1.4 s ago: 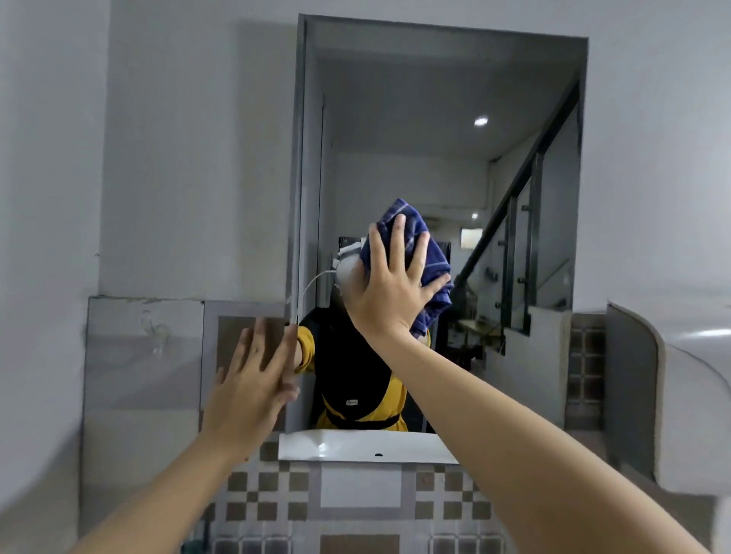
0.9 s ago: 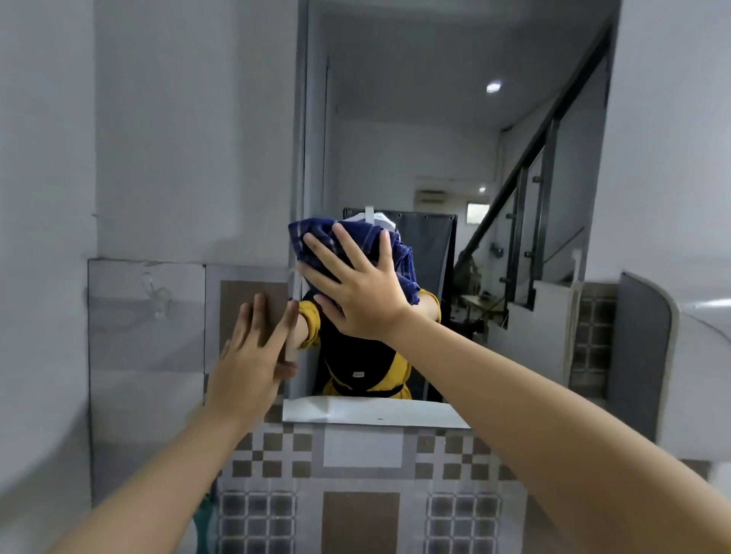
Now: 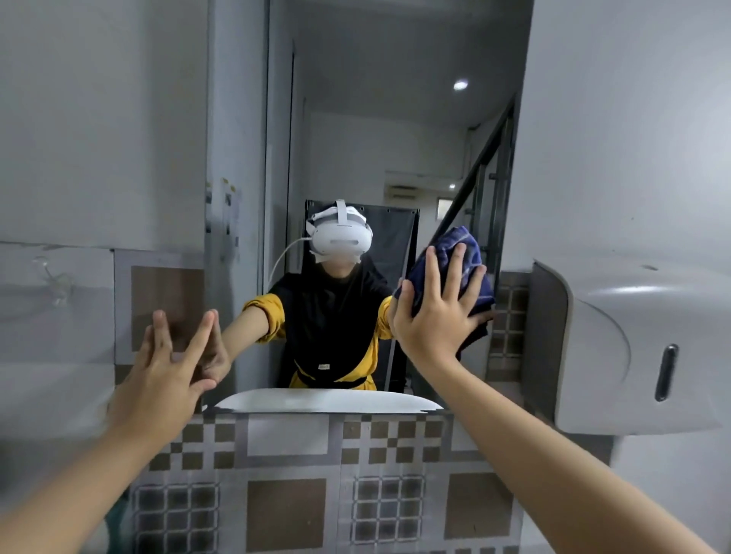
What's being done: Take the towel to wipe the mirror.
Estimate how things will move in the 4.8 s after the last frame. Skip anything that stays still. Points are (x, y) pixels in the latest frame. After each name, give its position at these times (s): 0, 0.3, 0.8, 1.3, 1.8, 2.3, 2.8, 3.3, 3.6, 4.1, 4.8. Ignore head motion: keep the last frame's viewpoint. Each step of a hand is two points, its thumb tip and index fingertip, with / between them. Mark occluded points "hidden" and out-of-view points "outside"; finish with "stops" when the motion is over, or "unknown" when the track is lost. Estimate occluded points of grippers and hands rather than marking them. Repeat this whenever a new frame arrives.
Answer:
blue plaid towel: (448, 286) (377, 288) (243, 273) (381, 312) (432, 342) (281, 340) (288, 371) (434, 370) (419, 386) (279, 386) (98, 456)
left hand: (213, 392)/(212, 316) (215, 380)/(203, 310) (208, 410)/(205, 336) (204, 417)/(208, 345) (205, 411)/(204, 342) (186, 422)/(190, 359) (191, 418)/(190, 361) (197, 419)/(191, 361) (197, 421)/(191, 361) (158, 403)/(150, 352) (80, 385)/(107, 369)
right hand: (405, 281)/(429, 251) (328, 286)/(345, 255) (202, 304)/(192, 264) (344, 343)/(331, 307) (394, 340)/(413, 310) (236, 352)/(238, 319) (254, 399)/(241, 369) (397, 388)/(404, 357) (387, 384)/(414, 360) (234, 393)/(260, 361) (112, 436)/(125, 394)

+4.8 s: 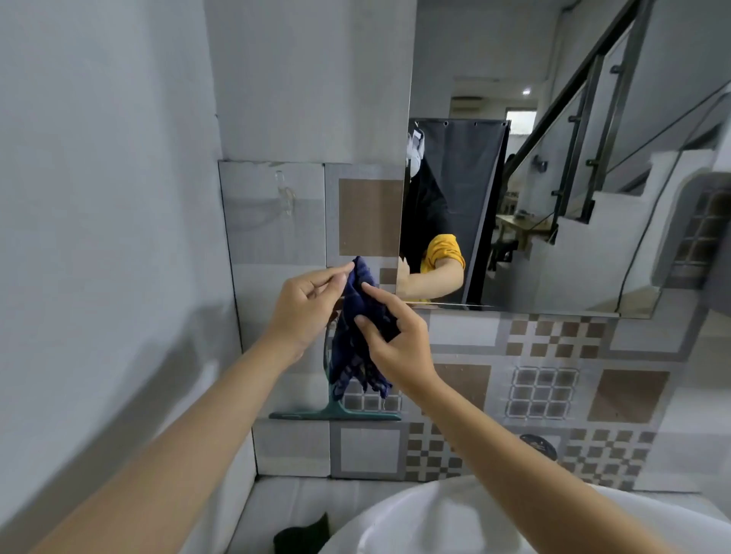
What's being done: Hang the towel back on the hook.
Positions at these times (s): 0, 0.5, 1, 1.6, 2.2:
blue plaid towel: (360, 329) (329, 306) (291, 224) (284, 238) (279, 235)
left hand: (343, 276)/(354, 264) (301, 261)/(303, 243) (244, 171)/(259, 151) (249, 196)/(264, 182) (249, 197)/(257, 171)
right hand: (362, 316)/(364, 286) (331, 257)/(335, 246) (292, 166)/(284, 141) (295, 189)/(298, 185) (300, 192)/(302, 165)

